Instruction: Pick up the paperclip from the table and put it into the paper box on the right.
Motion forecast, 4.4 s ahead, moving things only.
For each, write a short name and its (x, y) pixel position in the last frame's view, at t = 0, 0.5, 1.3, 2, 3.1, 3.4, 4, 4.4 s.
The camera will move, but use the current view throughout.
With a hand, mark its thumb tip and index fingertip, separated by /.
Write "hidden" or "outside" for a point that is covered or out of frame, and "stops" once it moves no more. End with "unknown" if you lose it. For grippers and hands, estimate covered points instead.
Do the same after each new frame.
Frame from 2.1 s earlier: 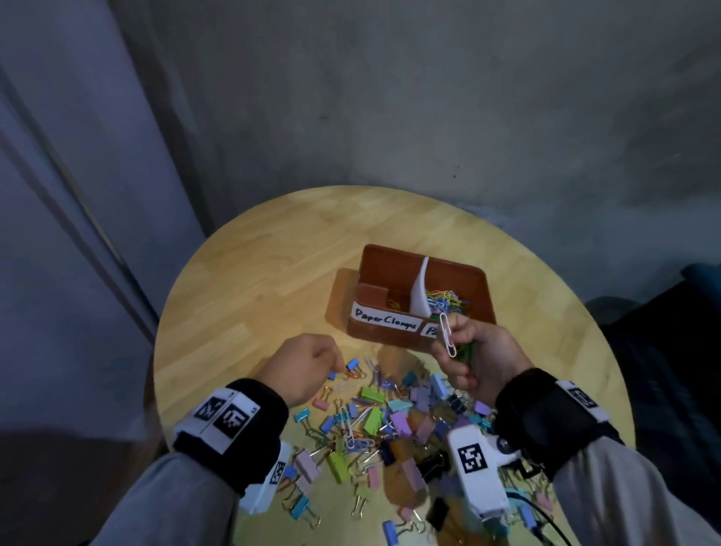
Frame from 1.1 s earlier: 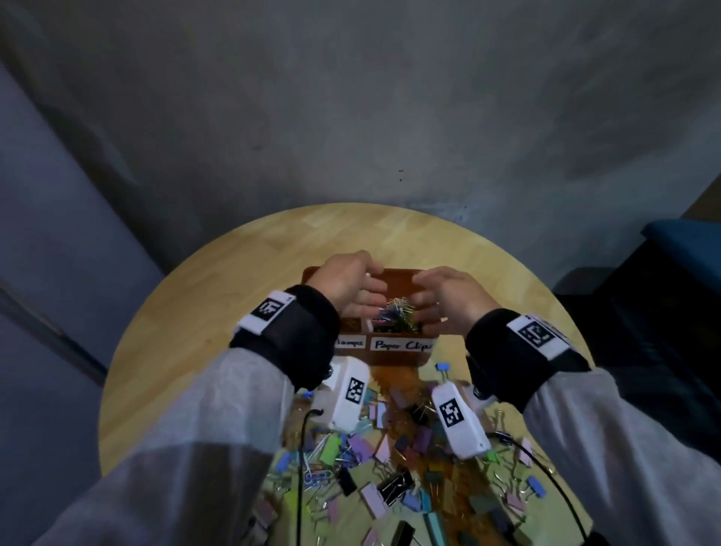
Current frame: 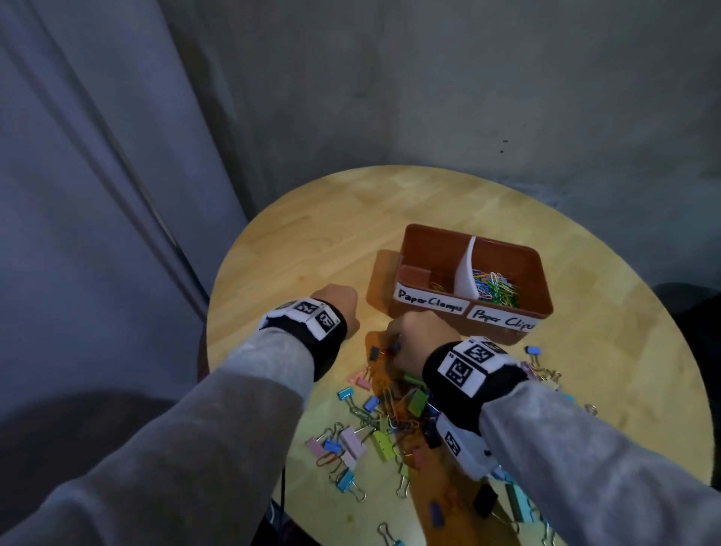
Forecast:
left hand: (348, 314)/(343, 317) (334, 326)/(338, 346) (356, 365)/(364, 369) (352, 361)/(349, 366) (329, 374)/(317, 375) (339, 357)/(321, 371) (340, 308)/(339, 326) (354, 320)/(368, 333)
right hand: (403, 353)/(387, 353) (398, 356)/(396, 354) (411, 373)/(418, 376) (433, 362)/(431, 375) (410, 376)/(424, 379) (415, 397)/(409, 385) (415, 400)/(411, 402) (419, 401)/(418, 406)

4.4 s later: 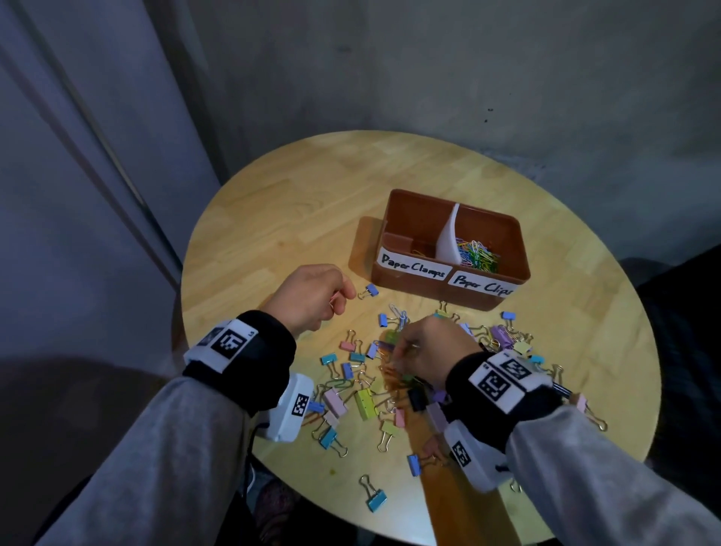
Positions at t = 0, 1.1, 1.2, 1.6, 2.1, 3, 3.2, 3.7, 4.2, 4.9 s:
bunch of white paperclips: hidden (477, 340) (486, 336) (502, 358) (523, 310) (476, 249) stops
left hand: (338, 283)/(352, 297) (386, 362)/(378, 362) (389, 364)/(379, 356) (393, 364)/(389, 357) (435, 290)/(435, 298) (410, 263)/(424, 262) (332, 326)/(342, 335) (325, 369)/(338, 376) (336, 338)/(335, 341) (350, 332)/(358, 338)
right hand: (401, 363)/(400, 367) (468, 329)/(470, 330) (481, 330)/(490, 328) (502, 350)/(480, 326) (527, 283)/(518, 284) (485, 289)/(486, 286) (407, 361)/(391, 362) (373, 401)/(348, 394) (408, 349)/(390, 341) (393, 353)/(379, 351)

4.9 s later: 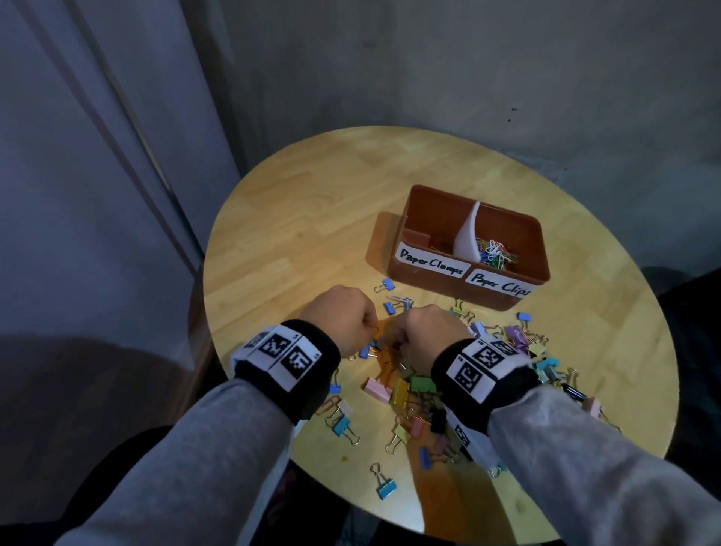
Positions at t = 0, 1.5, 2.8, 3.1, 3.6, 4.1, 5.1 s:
left hand: (365, 323)/(373, 330) (295, 305)/(321, 317) (308, 297)/(325, 310) (321, 316)/(334, 340) (390, 382)/(393, 382) (392, 383)/(389, 363) (416, 381)/(427, 364)
right hand: (408, 347)/(393, 344) (322, 399)/(311, 389) (365, 355)/(369, 359) (490, 364)/(484, 355) (519, 436)/(502, 433) (505, 418)/(485, 406) (486, 392)/(461, 370)

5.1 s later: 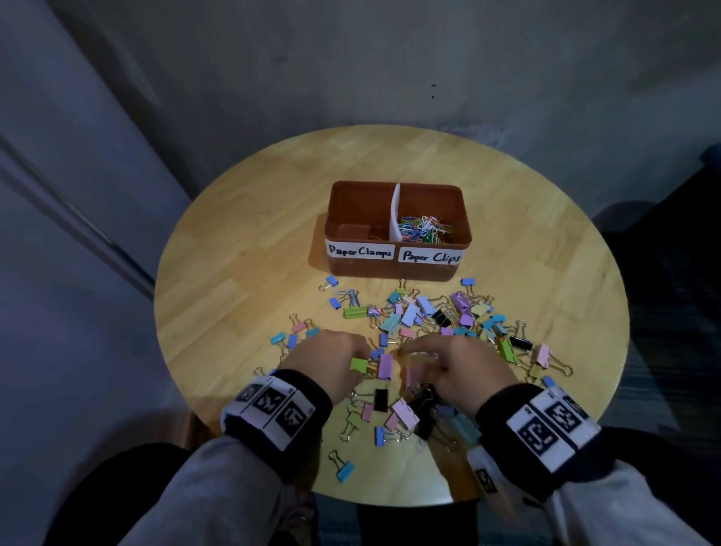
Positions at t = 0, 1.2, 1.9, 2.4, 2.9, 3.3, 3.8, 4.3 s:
green and pale paperclips: hidden (368, 377) (368, 377) (368, 377) (361, 357) (355, 341) (347, 319) hidden
left hand: (364, 366)/(374, 347) (353, 359)/(356, 360) (309, 280)/(299, 310) (363, 363)/(340, 370) (359, 365)/(353, 360) (364, 364)/(358, 360) (351, 305)/(346, 311) (384, 308)/(364, 321)
right hand: (425, 362)/(400, 346) (416, 340)/(395, 338) (412, 359)/(402, 337) (404, 321)/(384, 330) (413, 332)/(405, 337) (399, 361)/(392, 358) (416, 320)/(421, 319) (445, 318)/(439, 315)

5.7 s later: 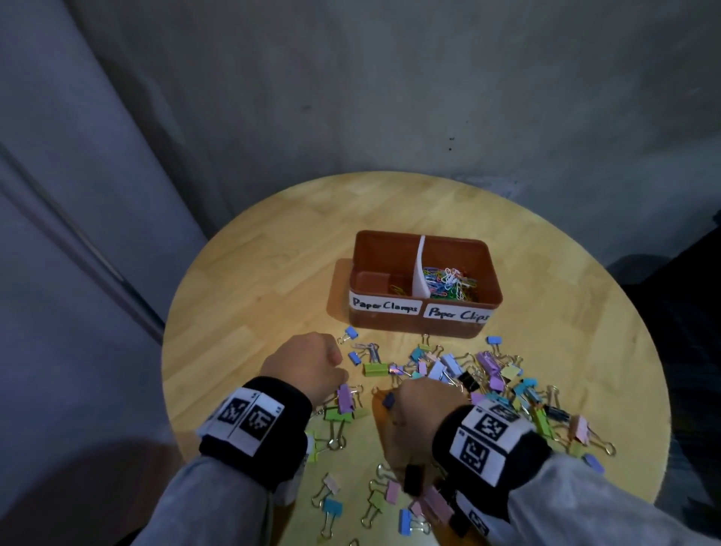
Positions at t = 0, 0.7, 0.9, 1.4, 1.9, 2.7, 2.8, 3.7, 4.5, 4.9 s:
green and pale paperclips: hidden hidden hidden hidden (305, 328) (352, 262) (384, 234) hidden hidden hidden
left hand: (345, 364)/(341, 360) (377, 350)/(380, 351) (368, 362)/(369, 365) (343, 327)/(342, 335) (306, 310)/(309, 319) (353, 234)/(357, 264) (382, 196)/(394, 231) (446, 304)/(449, 313) outside/(314, 488) (373, 486)/(361, 442)
right hand: (404, 421)/(411, 424) (461, 379)/(472, 388) (464, 379)/(457, 387) (419, 347)/(394, 355) (367, 352)/(356, 353) (473, 317)/(471, 323) (479, 292)/(481, 292) (504, 392)/(492, 376) (447, 544)/(450, 475) (441, 483)/(440, 428)

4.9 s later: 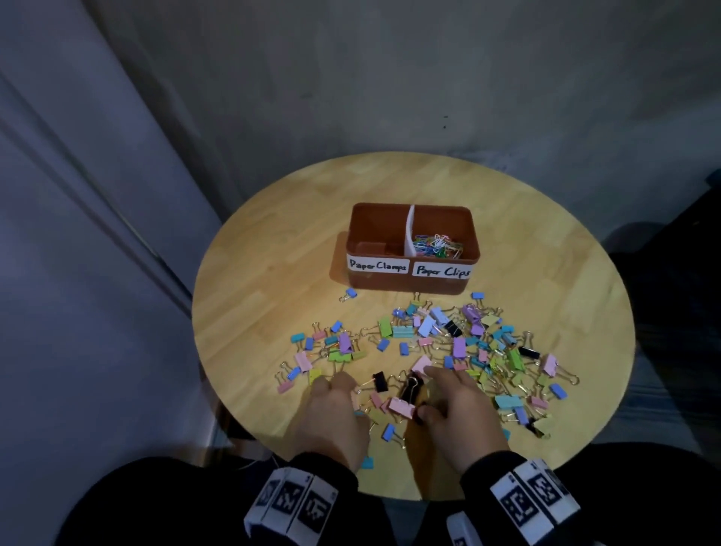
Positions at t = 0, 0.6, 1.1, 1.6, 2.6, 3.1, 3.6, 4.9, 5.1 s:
left hand: (368, 406)/(359, 374) (376, 390)/(394, 356) (368, 343)/(387, 331) (373, 312)/(405, 307) (393, 311)/(396, 322) (397, 305)/(397, 308) (396, 306)/(394, 312) (340, 303)/(354, 306) (338, 298)/(356, 297)
right hand: (423, 401)/(424, 360) (422, 397)/(412, 347) (441, 331)/(426, 307) (443, 343)/(412, 305) (458, 337)/(437, 317) (429, 325)/(416, 315) (431, 310)/(427, 306) (429, 328)/(419, 328) (423, 330)/(420, 328)

